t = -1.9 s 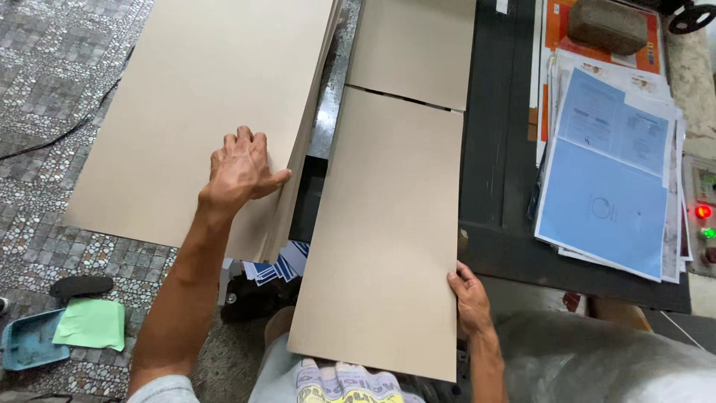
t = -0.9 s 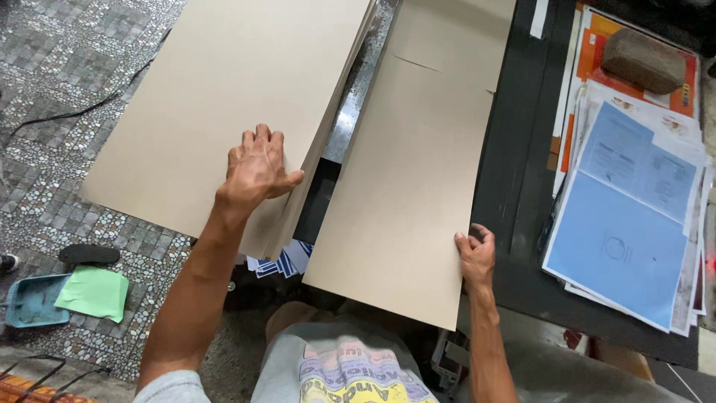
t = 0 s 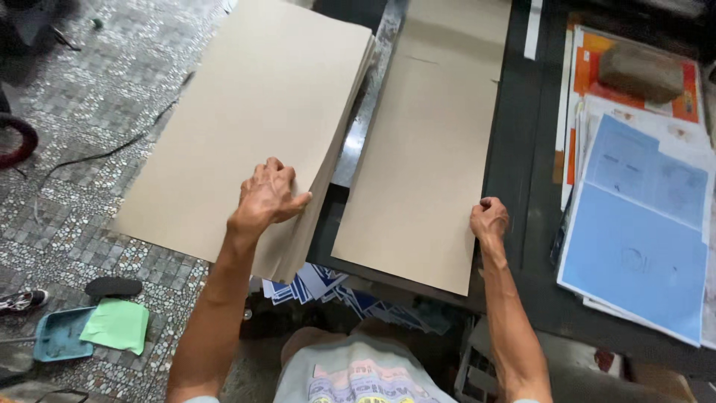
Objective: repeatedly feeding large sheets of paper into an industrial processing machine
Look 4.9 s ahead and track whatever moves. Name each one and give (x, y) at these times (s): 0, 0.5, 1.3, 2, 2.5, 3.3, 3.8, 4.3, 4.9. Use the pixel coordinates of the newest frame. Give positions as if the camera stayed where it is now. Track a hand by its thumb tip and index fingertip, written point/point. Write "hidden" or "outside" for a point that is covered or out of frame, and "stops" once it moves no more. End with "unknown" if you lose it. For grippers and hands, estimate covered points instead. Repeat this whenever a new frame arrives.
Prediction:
beige paper sheet: (423, 170) (388, 152) stops
beige paper sheet: (252, 121) (254, 124) (426, 251) (402, 296) (400, 285) (398, 255) (404, 229) (410, 207) (415, 181)
left hand: (309, 196)/(290, 187) (302, 183)/(297, 194) (299, 206)/(275, 201) (314, 205)/(275, 181) (311, 207)/(273, 182) (308, 207)/(273, 195) (305, 207)/(273, 197) (306, 210)/(272, 199) (300, 206)/(271, 200)
right hand: (479, 207)/(481, 201) (375, 217)/(375, 210) (476, 320)/(474, 310) (463, 346)/(457, 337) (465, 340)/(474, 323) (462, 308)/(472, 290) (464, 279)/(472, 265) (467, 253)/(476, 244) (473, 218)/(476, 213)

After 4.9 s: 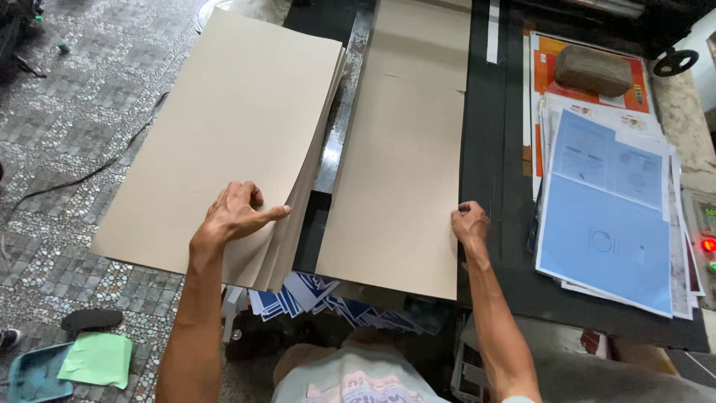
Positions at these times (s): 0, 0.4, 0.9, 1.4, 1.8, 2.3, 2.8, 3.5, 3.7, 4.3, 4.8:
beige paper sheet: (398, 179) (403, 167) (399, 101) stops
beige paper sheet: (229, 140) (231, 139) (231, 142) (284, 179) (415, 223) (396, 273) (390, 279) (389, 251) (390, 241) (393, 223) (396, 199)
left hand: (288, 210)/(259, 207) (287, 210)/(260, 210) (288, 208)/(284, 219) (271, 239)/(250, 208) (147, 216)/(134, 204) (295, 219)/(255, 191) (294, 216)/(253, 190) (292, 217)/(255, 197) stops
right hand: (456, 212)/(458, 207) (455, 198)/(456, 195) (395, 198)/(393, 188) (345, 212)/(339, 203) (474, 278)/(468, 263) (458, 321)/(450, 310) (456, 326)/(462, 307) (448, 304)/(455, 287) (447, 292)/(453, 276) (452, 262)/(458, 250) (455, 237)/(456, 229)

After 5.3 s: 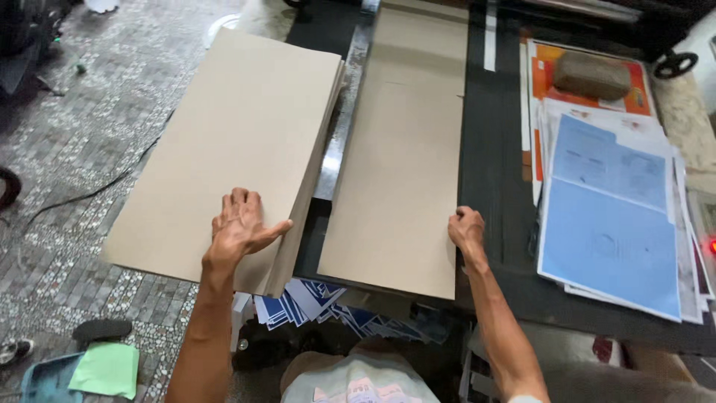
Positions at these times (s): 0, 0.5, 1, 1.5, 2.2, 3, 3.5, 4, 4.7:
beige paper sheet: (399, 181) (403, 165) (382, 107) stops
beige paper sheet: (237, 151) (237, 151) (233, 157) (368, 223) (394, 297) (385, 281) (388, 251) (390, 228) (393, 198)
left hand: (291, 219)/(260, 206) (291, 223)/(257, 208) (292, 221)/(283, 233) (304, 212)/(294, 200) (296, 218)/(271, 194) (295, 217)/(269, 194) (292, 220)/(267, 201) (291, 219)/(265, 203) (291, 217)/(263, 206)
right hand: (455, 216)/(454, 211) (456, 197)/(460, 190) (369, 247)/(367, 236) (440, 274)/(450, 259) (456, 340)/(471, 320) (448, 329)/(458, 308) (449, 302)/(458, 281) (453, 273)/(458, 258) (448, 233)/(455, 224)

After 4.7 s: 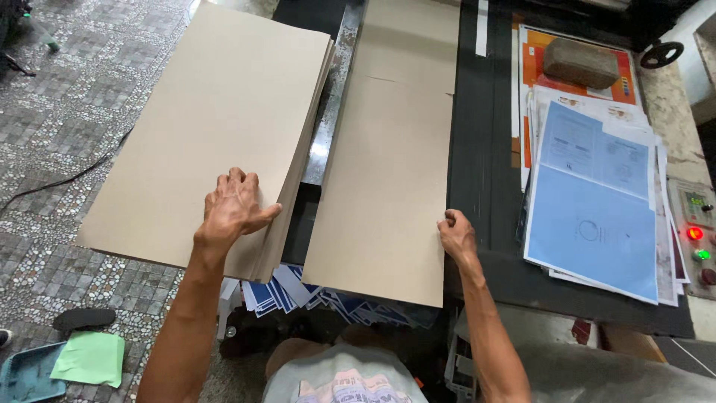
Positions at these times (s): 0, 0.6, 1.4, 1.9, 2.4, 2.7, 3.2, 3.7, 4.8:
beige paper sheet: (386, 185) (380, 106) stops
beige paper sheet: (218, 132) (219, 135) (404, 235) (386, 278) (373, 292) (370, 290) (369, 281) (372, 252) (384, 196)
left hand: (282, 204)/(253, 193) (266, 196)/(261, 209) (270, 222)/(242, 201) (284, 220)/(244, 196) (278, 216)/(245, 197) (268, 210)/(257, 211) (265, 218)/(262, 205) (279, 225)/(260, 210) (259, 278)/(246, 236)
right hand: (439, 221)/(446, 212) (403, 209)/(404, 197) (467, 285)/(462, 273) (451, 320)/(446, 308) (444, 326)/(437, 315) (442, 327)/(436, 319) (435, 322)/(427, 310) (429, 295)/(430, 284) (441, 236)/(451, 221)

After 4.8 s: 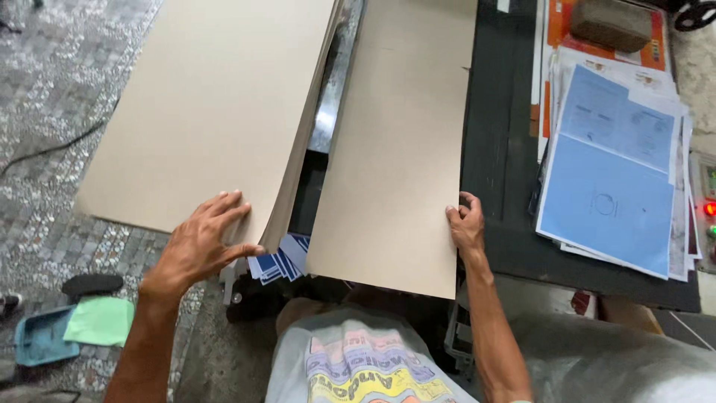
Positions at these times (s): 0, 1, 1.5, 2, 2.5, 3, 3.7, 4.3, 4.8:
beige paper sheet: (395, 168) (390, 52) stops
beige paper sheet: (218, 98) (219, 85) (342, 164) (405, 238) (384, 255) (380, 257) (375, 246) (379, 212) (391, 183)
left hand: (264, 252)/(249, 209) (209, 230)/(207, 226) (310, 225)/(301, 203) (297, 177)/(267, 139) (286, 166)/(262, 140) (286, 166)/(262, 139) (285, 166)/(261, 140) (284, 166)/(257, 144) (284, 163)/(257, 148)
right hand: (451, 210)/(461, 195) (434, 154)/(433, 148) (422, 202)/(430, 192) (470, 288)/(469, 276) (455, 295)/(454, 283) (452, 298)/(463, 279) (447, 291)/(456, 271) (441, 261)/(453, 242) (447, 230)/(453, 214)

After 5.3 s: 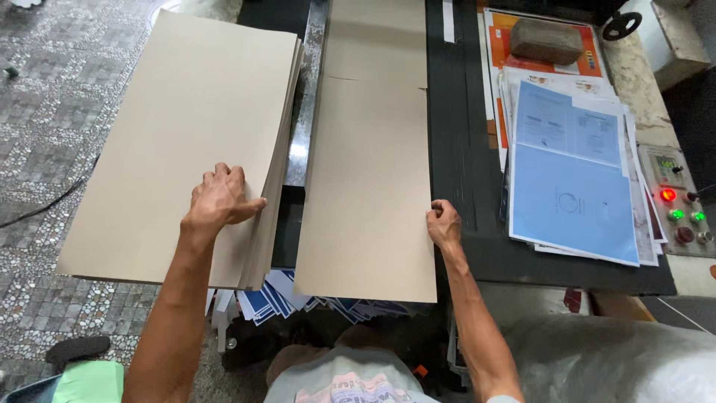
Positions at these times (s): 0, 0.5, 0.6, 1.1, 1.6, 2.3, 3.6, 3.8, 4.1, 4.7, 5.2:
beige paper sheet: (368, 181) (381, 162) (381, 158) (338, 91) stops
beige paper sheet: (188, 140) (188, 140) (188, 140) (187, 141) (285, 212) (375, 281) (359, 268) (359, 266) (363, 238) (368, 205) (367, 178)
left hand: (265, 197)/(238, 186) (262, 199)/(237, 188) (261, 198)/(237, 189) (247, 194)/(238, 202) (361, 264)/(351, 254) (271, 205)/(227, 181) (265, 202)/(229, 185) (266, 202)/(228, 185) (266, 202)/(227, 191) stops
right hand: (431, 212)/(430, 205) (430, 188)/(429, 182) (429, 182)/(429, 178) (429, 167)/(430, 161) (353, 222)/(350, 224) (441, 303)/(435, 292) (430, 298)/(436, 276) (429, 293)/(433, 271) (428, 268)/(436, 247) (425, 234)/(431, 218) (423, 211)/(428, 201)

